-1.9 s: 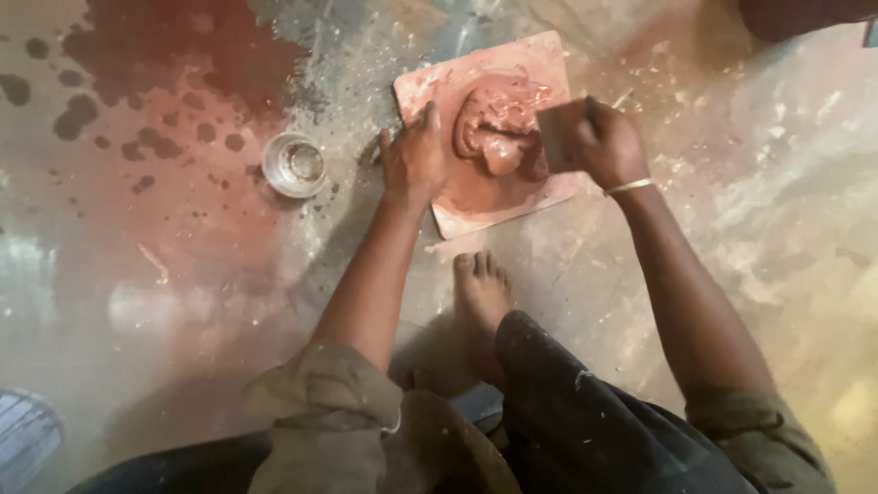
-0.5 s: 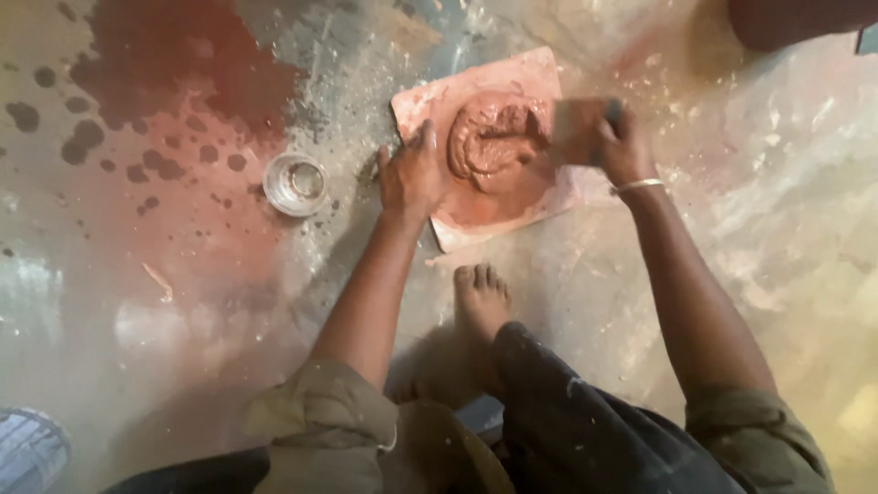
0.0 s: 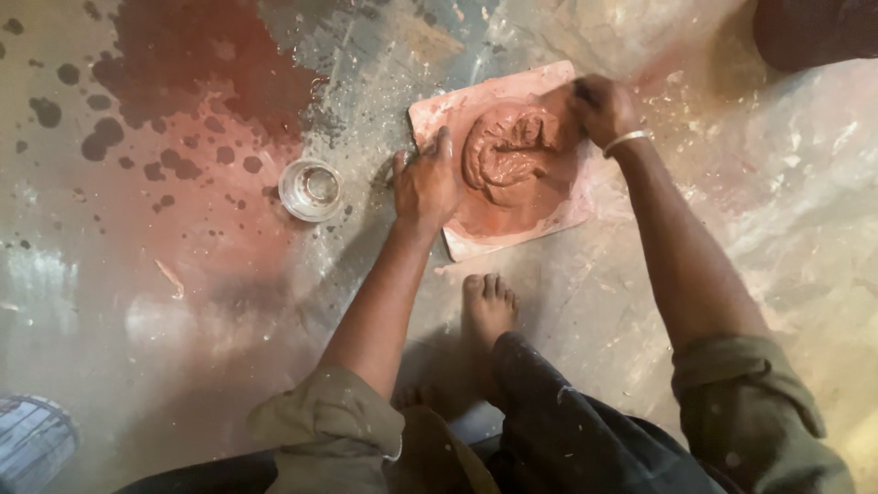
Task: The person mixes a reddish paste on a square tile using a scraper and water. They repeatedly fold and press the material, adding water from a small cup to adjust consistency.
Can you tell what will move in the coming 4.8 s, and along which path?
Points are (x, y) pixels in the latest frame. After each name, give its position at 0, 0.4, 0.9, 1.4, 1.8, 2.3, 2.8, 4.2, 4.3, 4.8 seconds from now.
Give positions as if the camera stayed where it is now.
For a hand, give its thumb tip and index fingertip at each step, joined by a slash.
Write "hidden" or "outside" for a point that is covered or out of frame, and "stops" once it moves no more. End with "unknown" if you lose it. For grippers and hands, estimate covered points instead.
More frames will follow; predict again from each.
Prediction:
flat scraper with blue grip: (562, 110) (516, 171) (565, 117) (492, 136) (503, 182) (569, 232) (538, 202) (550, 167) (559, 150) (513, 156)
lump of reddish paste: (509, 152) (503, 150) (505, 156) (506, 166) (488, 170) (510, 169) (510, 160) (504, 159) (506, 153) (494, 163)
right hand: (573, 110)/(578, 102) (518, 186)/(514, 156) (577, 104)/(573, 99) (507, 129)/(506, 123) (505, 192)/(504, 178) (576, 226)/(573, 223) (540, 203)/(546, 202) (560, 169)/(559, 156) (553, 161)/(548, 144) (527, 168)/(518, 161)

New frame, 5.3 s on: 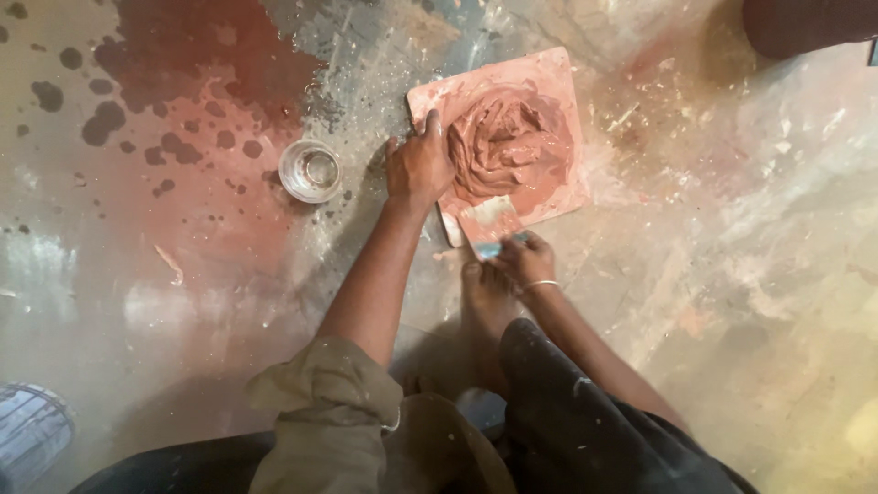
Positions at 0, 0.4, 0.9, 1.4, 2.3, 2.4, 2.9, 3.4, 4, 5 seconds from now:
flat scraper with blue grip: (492, 226) (540, 169) (496, 157) (469, 135) (482, 110) (512, 106) (522, 208) (505, 129) (501, 139) (486, 149)
lump of reddish paste: (503, 144) (506, 134) (492, 133) (480, 149) (505, 149) (508, 145) (507, 145) (491, 128) (492, 134) (483, 155)
left hand: (441, 153)/(431, 109) (444, 147)/(431, 111) (444, 154)/(429, 106) (424, 154)/(406, 101) (444, 139)/(439, 111) (446, 143)/(439, 128) (452, 154)/(438, 126) (435, 154)/(427, 109) (435, 149)/(425, 106) (433, 135)/(423, 87)
right hand: (518, 232)/(519, 231) (542, 169)/(546, 169) (504, 159)/(519, 149) (463, 135)/(458, 118) (502, 102)/(505, 98) (517, 108)/(525, 102) (538, 179)/(536, 177) (527, 138)/(516, 121) (507, 134)/(522, 138) (498, 177)/(493, 153)

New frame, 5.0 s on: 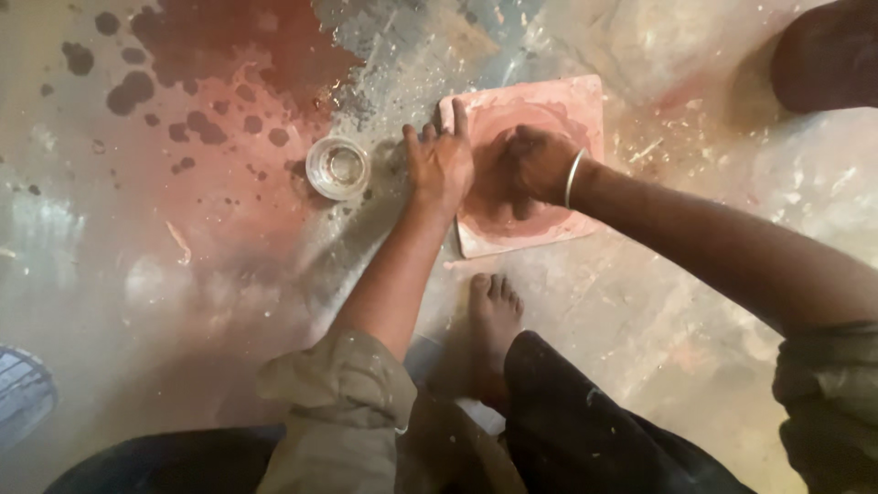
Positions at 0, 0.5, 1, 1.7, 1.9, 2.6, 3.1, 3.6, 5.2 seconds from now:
flat scraper with blue grip: (510, 167) (497, 130) (497, 129) (527, 217) (579, 153) (507, 151) (513, 143) (529, 197) (517, 161)
lump of reddish paste: (506, 173) (526, 175) (534, 179) (529, 169) (536, 154) (544, 164) (521, 170) (521, 158) (509, 168)
left hand: (459, 146)/(455, 98) (456, 149)/(446, 92) (465, 146)/(462, 117) (464, 164)/(461, 150) (463, 171)/(462, 157) (449, 164)/(445, 136) (461, 149)/(448, 142) (453, 159)/(455, 123) (454, 181)/(454, 134)
right hand: (519, 196)/(516, 172) (501, 133)/(502, 127) (510, 159)/(521, 145) (549, 204)/(552, 204) (566, 175)/(552, 171) (522, 132)/(527, 128) (532, 166)/(534, 165) (543, 188)/(546, 184) (532, 155)/(532, 151)

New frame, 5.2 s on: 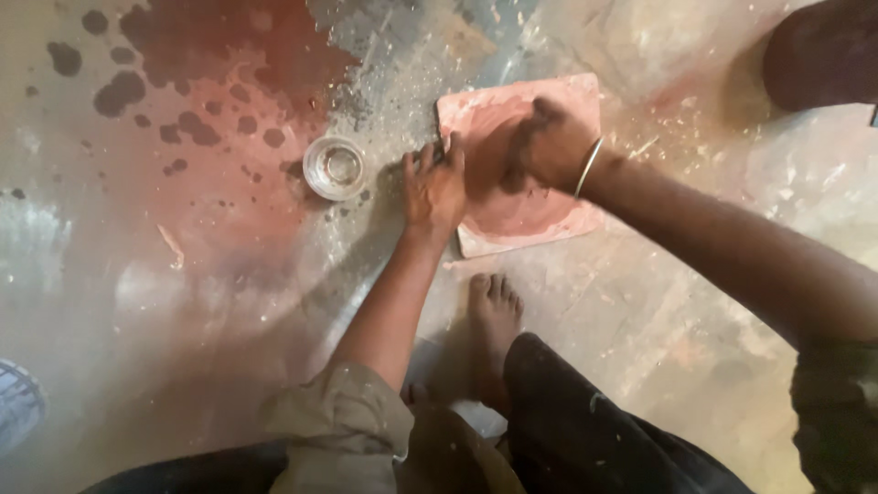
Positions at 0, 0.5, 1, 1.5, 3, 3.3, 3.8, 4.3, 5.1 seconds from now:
flat scraper with blue grip: (519, 155) (550, 171) (519, 143) (517, 141) (554, 210) (542, 188) (521, 156) (524, 138) (492, 130)
small clear plastic cup: (335, 167) (335, 167) (335, 167) (336, 162) (498, 148) (399, 145) (338, 147) stops
lump of reddish paste: (512, 162) (522, 149) (512, 143) (522, 140) (542, 153) (533, 145) (522, 143) (517, 153) (510, 159)
left hand: (456, 175)/(455, 128) (465, 167)/(461, 121) (433, 193)/(419, 170) (379, 169)/(301, 160) (515, 175)/(471, 117) (431, 164)/(363, 131) (376, 162)/(299, 141) (459, 185)/(450, 142) (449, 197)/(431, 161)
right hand: (534, 149)/(534, 144) (545, 171)/(538, 160) (546, 166)/(542, 161) (524, 150)/(524, 139) (570, 213)/(567, 208) (558, 191)/(560, 184) (521, 166)/(528, 164) (522, 145)/(526, 140) (500, 128)/(501, 116)

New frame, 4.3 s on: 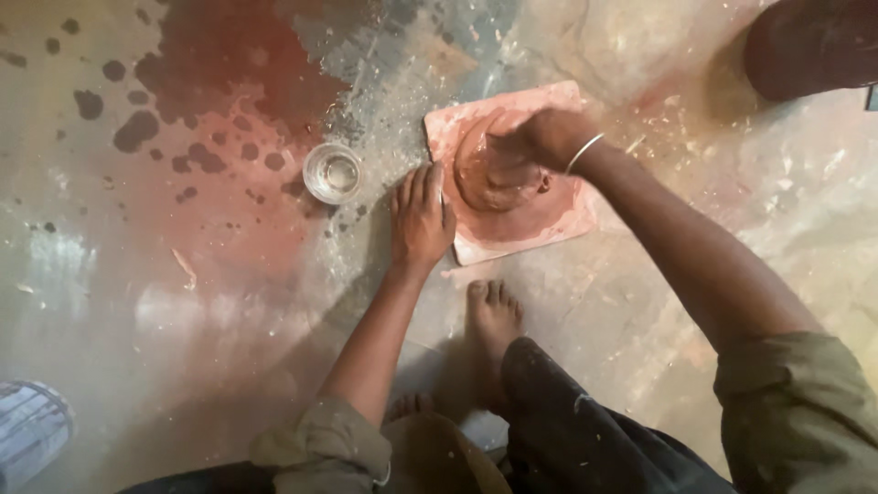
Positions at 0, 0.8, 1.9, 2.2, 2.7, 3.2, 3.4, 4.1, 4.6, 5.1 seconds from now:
flat scraper with blue grip: (509, 150) (477, 144) (460, 203) (476, 229) (525, 183) (524, 221) (544, 175) (579, 112) (498, 134) (511, 163)
left hand: (447, 198)/(435, 158) (440, 210)/(420, 177) (415, 206)/(404, 170) (431, 206)/(423, 166) (447, 200)/(443, 163) (454, 191)/(447, 142) (454, 182)/(445, 134) (444, 187)/(436, 140) (456, 185)/(433, 130) (440, 181)/(431, 133)
right hand: (507, 156)/(512, 151) (484, 141)/(484, 131) (463, 210)/(463, 205) (503, 238)/(488, 236) (548, 186)/(536, 181) (547, 221)/(550, 225) (547, 182)/(545, 180) (576, 99)/(577, 96) (510, 130)/(507, 122) (518, 158)/(532, 156)

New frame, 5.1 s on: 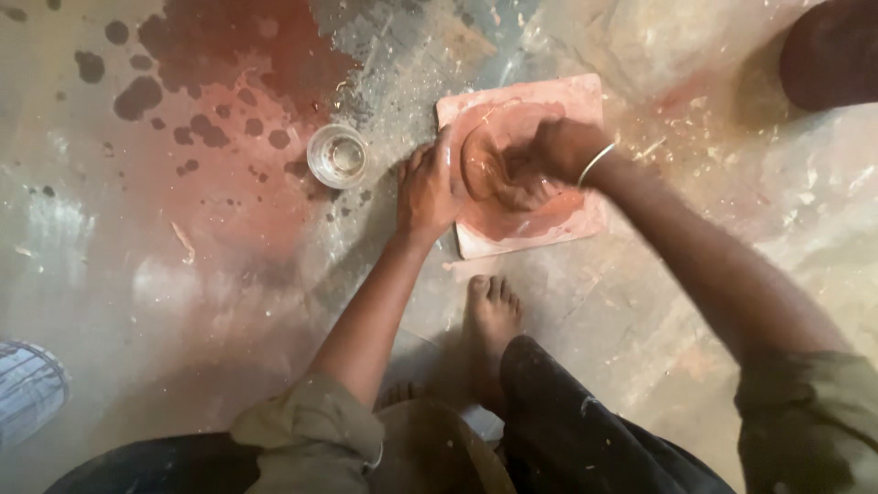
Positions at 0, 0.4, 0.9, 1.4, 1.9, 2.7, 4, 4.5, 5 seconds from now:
flat scraper with blue grip: (527, 162) (532, 80) (479, 126) (526, 119) (461, 136) (555, 150) (574, 152) (590, 148) (521, 229)
lump of reddish paste: (510, 165) (519, 162) (522, 171) (526, 178) (510, 183) (537, 180) (537, 169) (536, 178) (535, 171)
left hand: (452, 176)/(446, 126) (430, 186)/(419, 139) (435, 178)/(425, 132) (441, 175)/(433, 133) (419, 190)/(411, 146) (473, 185)/(475, 144) (478, 176)/(478, 133) stops
right hand: (535, 158)/(549, 156) (535, 59)/(536, 55) (485, 149)/(478, 144) (529, 125)/(532, 113) (481, 130)/(464, 118) (557, 155)/(560, 148) (573, 172)/(571, 154) (593, 157)/(581, 155) (551, 233)/(552, 235)

